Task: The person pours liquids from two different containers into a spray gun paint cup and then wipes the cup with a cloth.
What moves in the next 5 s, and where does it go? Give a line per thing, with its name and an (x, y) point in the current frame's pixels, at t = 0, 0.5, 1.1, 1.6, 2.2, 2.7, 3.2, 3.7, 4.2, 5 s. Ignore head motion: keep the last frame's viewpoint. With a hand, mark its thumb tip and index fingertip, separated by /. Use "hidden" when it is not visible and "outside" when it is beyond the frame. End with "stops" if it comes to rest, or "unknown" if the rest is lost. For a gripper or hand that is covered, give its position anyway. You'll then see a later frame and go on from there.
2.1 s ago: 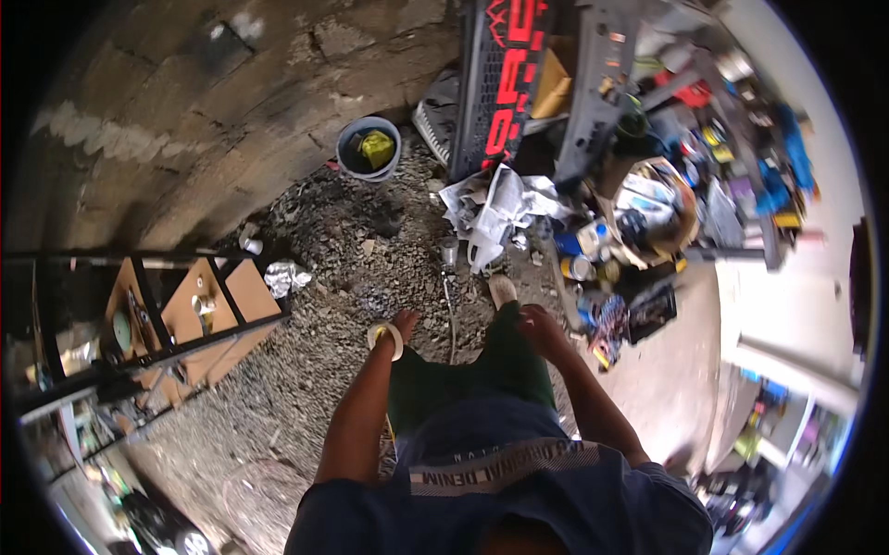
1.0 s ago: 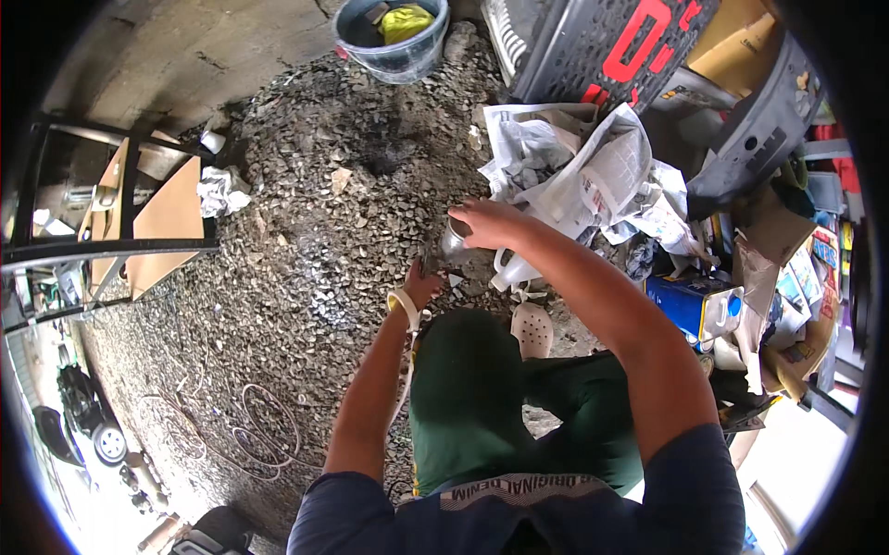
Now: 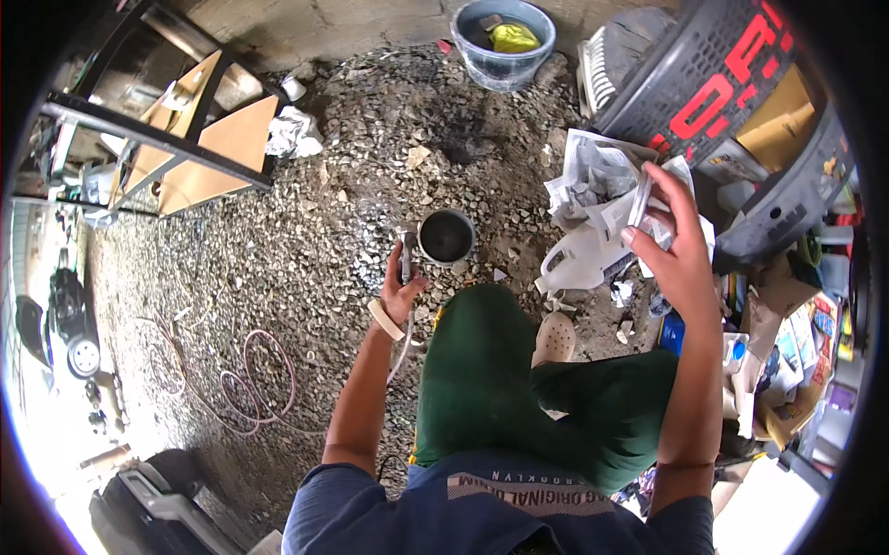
spray gun with metal paint cup: (436, 244) (484, 189) (491, 184) (498, 187) (457, 179) (456, 185) (474, 188) (490, 204) (444, 313) outside
round paint cup lid: (639, 204) (569, 144) (532, 144) (530, 145) (497, 141) (494, 154) (505, 150) (486, 189) (475, 272) outside
long pinkish air hose: (258, 382) (241, 421) (238, 425) (237, 415) (253, 428) (248, 438) (248, 439) (228, 405) (191, 444) outside
left hand: (424, 281)/(401, 244) (469, 224)/(437, 193) (476, 221)/(440, 201) (479, 222)/(451, 204) (451, 224)/(425, 211) (447, 237)/(420, 219) (457, 235)/(434, 214) (473, 252)/(451, 228) (464, 390)/(378, 362) outside
right hand: (631, 236)/(649, 173) (583, 159)/(580, 119) (537, 137)/(527, 110) (538, 153)/(528, 116) (504, 152)/(489, 124) (501, 162)/(482, 133) (509, 155)/(497, 127) (485, 193)/(455, 169) (335, 498)/(268, 252) outside

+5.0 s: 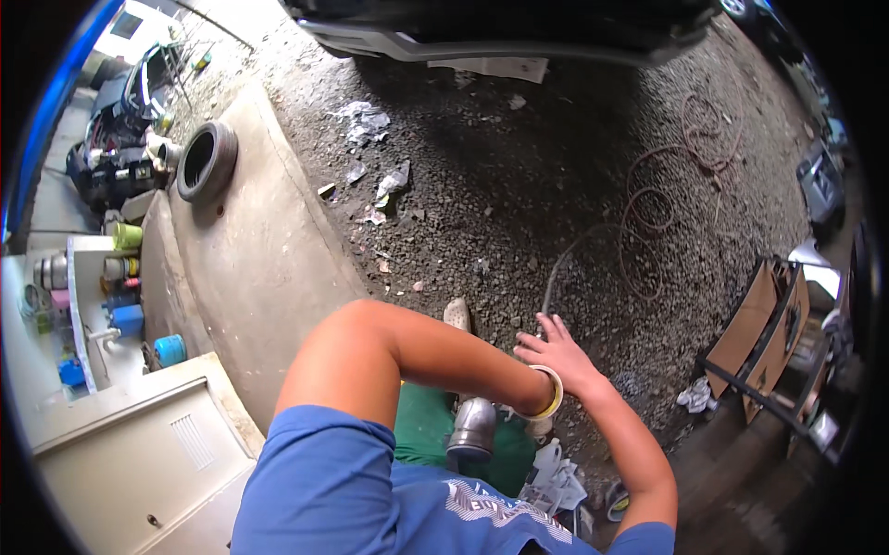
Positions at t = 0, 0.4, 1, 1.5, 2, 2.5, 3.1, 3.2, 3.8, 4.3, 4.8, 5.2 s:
spray gun with metal paint cup: (474, 419) (402, 331) (370, 185) (322, 172) (285, 197) (297, 180) (433, 217) (465, 231) (637, 472) (658, 529) (693, 496) (685, 475)
round paint cup lid: (468, 452) (383, 325) (365, 162) (322, 160) (283, 193) (303, 167) (456, 215) (486, 233) (646, 493) (656, 550) (697, 499) (685, 519)
long pinkish air hose: (646, 211) (591, 166) (526, 101) (407, 87) (344, 94) (359, 77) (527, 134) (565, 155) (747, 313) (769, 362) (791, 424) (774, 436)
left hand: (515, 413)/(523, 409) (429, 395)/(455, 386) (375, 297)/(358, 282) (316, 263)/(302, 262) (277, 268)/(281, 266) (256, 262)/(265, 266) (359, 229)/(375, 189) (408, 254)/(423, 212) (598, 450)/(637, 428) (648, 482)/(638, 485) (686, 494)/(691, 483) (682, 474)/(698, 464)
right hand: (535, 366)/(522, 348) (465, 330)/(451, 323) (382, 220)/(392, 218) (316, 199)/(325, 186) (279, 218)/(286, 203) (281, 207)/(294, 189) (374, 223)/(400, 219) (403, 233)/(430, 232) (614, 423)/(624, 434) (674, 504)/(667, 505) (683, 491)/(682, 500) (685, 515)/(686, 521)

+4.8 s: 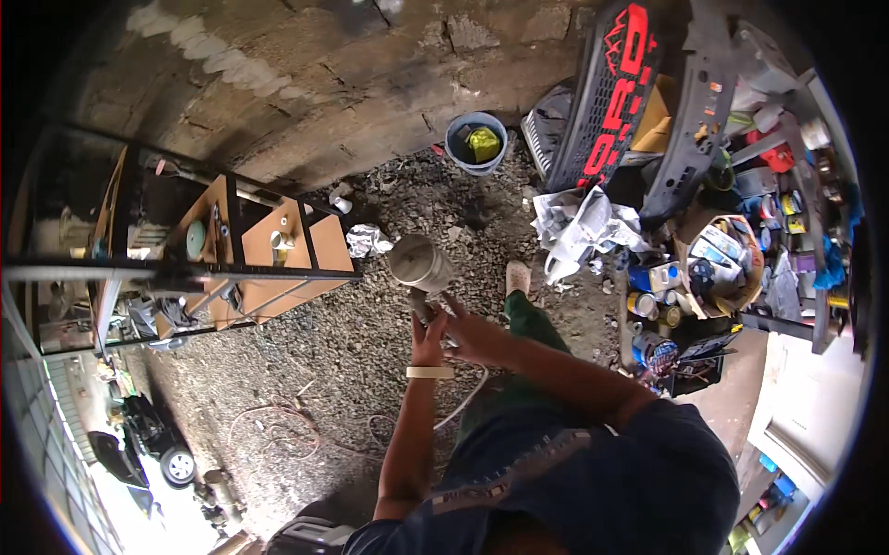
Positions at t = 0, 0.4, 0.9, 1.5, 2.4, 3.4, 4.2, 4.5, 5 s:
spray gun with metal paint cup: (421, 276) (418, 248) (433, 226) (408, 192) (405, 180) (573, 299) (570, 303) (554, 288) (581, 291)
round paint cup lid: (411, 258) (426, 200) (453, 184) (560, 332) (582, 394) (661, 357) (664, 352) stops
blue rectangular thinner can: (656, 277) (656, 277) (656, 277) (656, 277) (656, 277) (656, 277) (656, 280) (641, 283) (615, 318)
long pinkish air hose: (299, 433) (289, 340) (324, 289) (385, 286) (368, 265) hidden (504, 299) (483, 294) (480, 291)
left hand: (441, 316)/(425, 301) (428, 275)/(396, 258) (437, 240)/(419, 230) (415, 181)/(403, 190) (395, 183)/(389, 193) (561, 305)/(558, 289) (548, 305)/(543, 283) (533, 291)/(532, 273) (553, 292)/(556, 267)
right hand: (450, 339)/(447, 302) (430, 228)/(422, 195) (457, 204)/(451, 186) (548, 334)/(566, 320) (598, 398)/(588, 388) (668, 356)/(668, 366) (651, 268)/(672, 294) (640, 290)/(668, 299) (622, 334)/(626, 309)

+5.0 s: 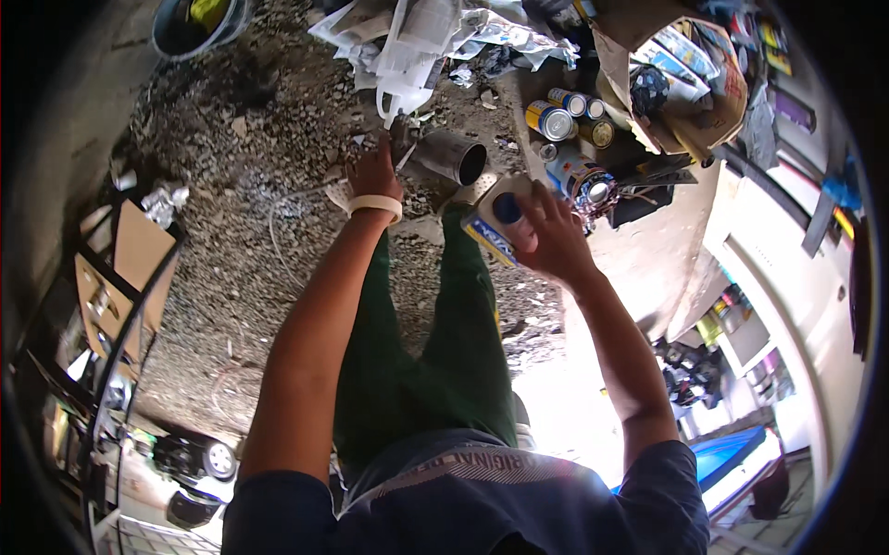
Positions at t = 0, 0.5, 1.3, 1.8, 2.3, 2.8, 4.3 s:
spray gun with metal paint cup: (436, 155) (464, 190) (440, 204) (452, 191) (426, 138) (383, 177) (371, 193)
blue rectangular thinner can: (503, 222) (512, 297) (490, 321) (499, 301) (510, 163) (551, 103) (571, 92)
long pinkish air hose: (275, 243) (280, 281) (274, 293) (277, 273) hidden hidden (414, 244)
left hand: (388, 174)/(378, 134) (414, 188)/(419, 156) (398, 198)/(406, 167) (402, 192)/(411, 158) (381, 157)/(376, 121) (374, 187)/(349, 165) (380, 208)/(351, 193)
right hand: (521, 238)/(523, 195) (529, 292)/(500, 244) (510, 314)/(470, 261) (513, 301)/(481, 249) (515, 181)/(546, 147) (579, 71)/(611, 91) (583, 189)/(610, 183)

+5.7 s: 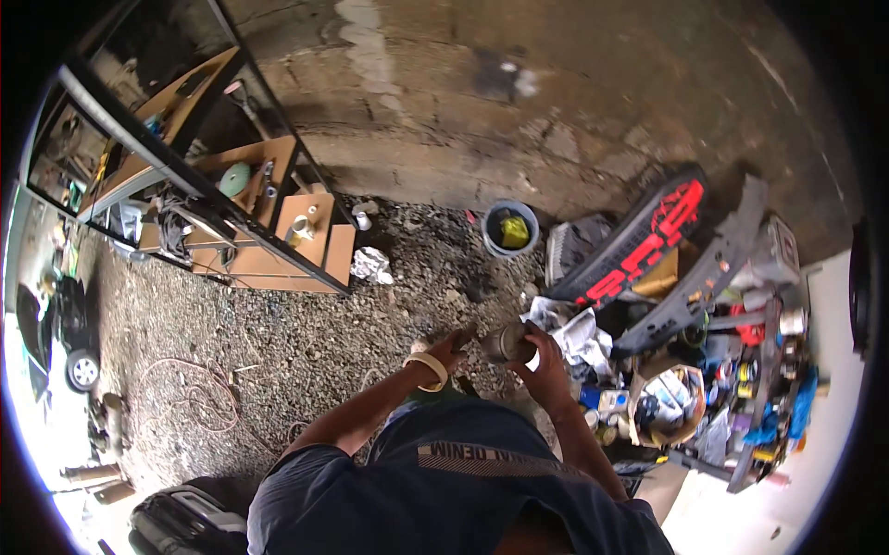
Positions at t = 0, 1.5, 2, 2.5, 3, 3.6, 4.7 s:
spray gun with metal paint cup: (493, 344) (447, 166) (435, 131) (439, 152) (423, 126) (404, 119) (436, 153)
round paint cup lid: (515, 343) (463, 134) (449, 110) (444, 114) (430, 91) (416, 88) (445, 125)
long pinkish air hose: (201, 395) hidden hidden (198, 299) (215, 268) (259, 227) (184, 290)
left hand: (469, 355)/(462, 330) (440, 201)/(431, 193) (419, 175)/(420, 169) (408, 190)/(409, 184) (399, 162)/(399, 154) (380, 152)/(377, 140) (421, 189)/(414, 170)
right hand: (511, 368)/(531, 338) (469, 143)/(471, 129) (450, 121)/(455, 104) (440, 133)/(445, 114) (434, 106)/(438, 87) (416, 103)/(416, 86) (451, 142)/(457, 120)

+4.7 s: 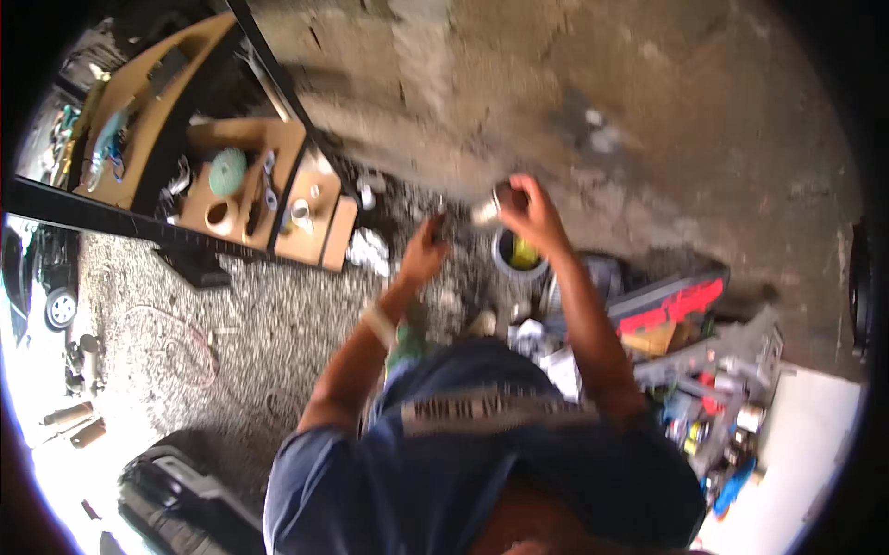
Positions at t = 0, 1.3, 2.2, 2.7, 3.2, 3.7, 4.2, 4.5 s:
spray gun with metal paint cup: (482, 214) (471, 213) (463, 210) (430, 172) (444, 167) (451, 179) (454, 186) (448, 191)
round paint cup lid: (507, 197) (492, 197) (527, 187) (530, 198) (547, 216) (549, 219) (544, 224) (550, 217)
long pinkish air hose: (178, 350) (176, 362) (211, 381) (199, 369) (198, 371) (198, 373) (208, 373) (191, 370)
left hand: (453, 247)/(448, 216) (432, 249)/(427, 222) (428, 244)/(415, 212) (410, 205)/(413, 212) (428, 202)/(425, 211) (431, 214)/(428, 215) (430, 221)/(427, 213) (423, 228)/(409, 204)
right hand: (505, 215)/(520, 185) (488, 225)/(491, 189) (522, 194)/(536, 168) (525, 203)/(540, 183) (541, 222)/(558, 203) (544, 225)/(560, 207) (552, 221)/(555, 209) (572, 208)/(545, 203)

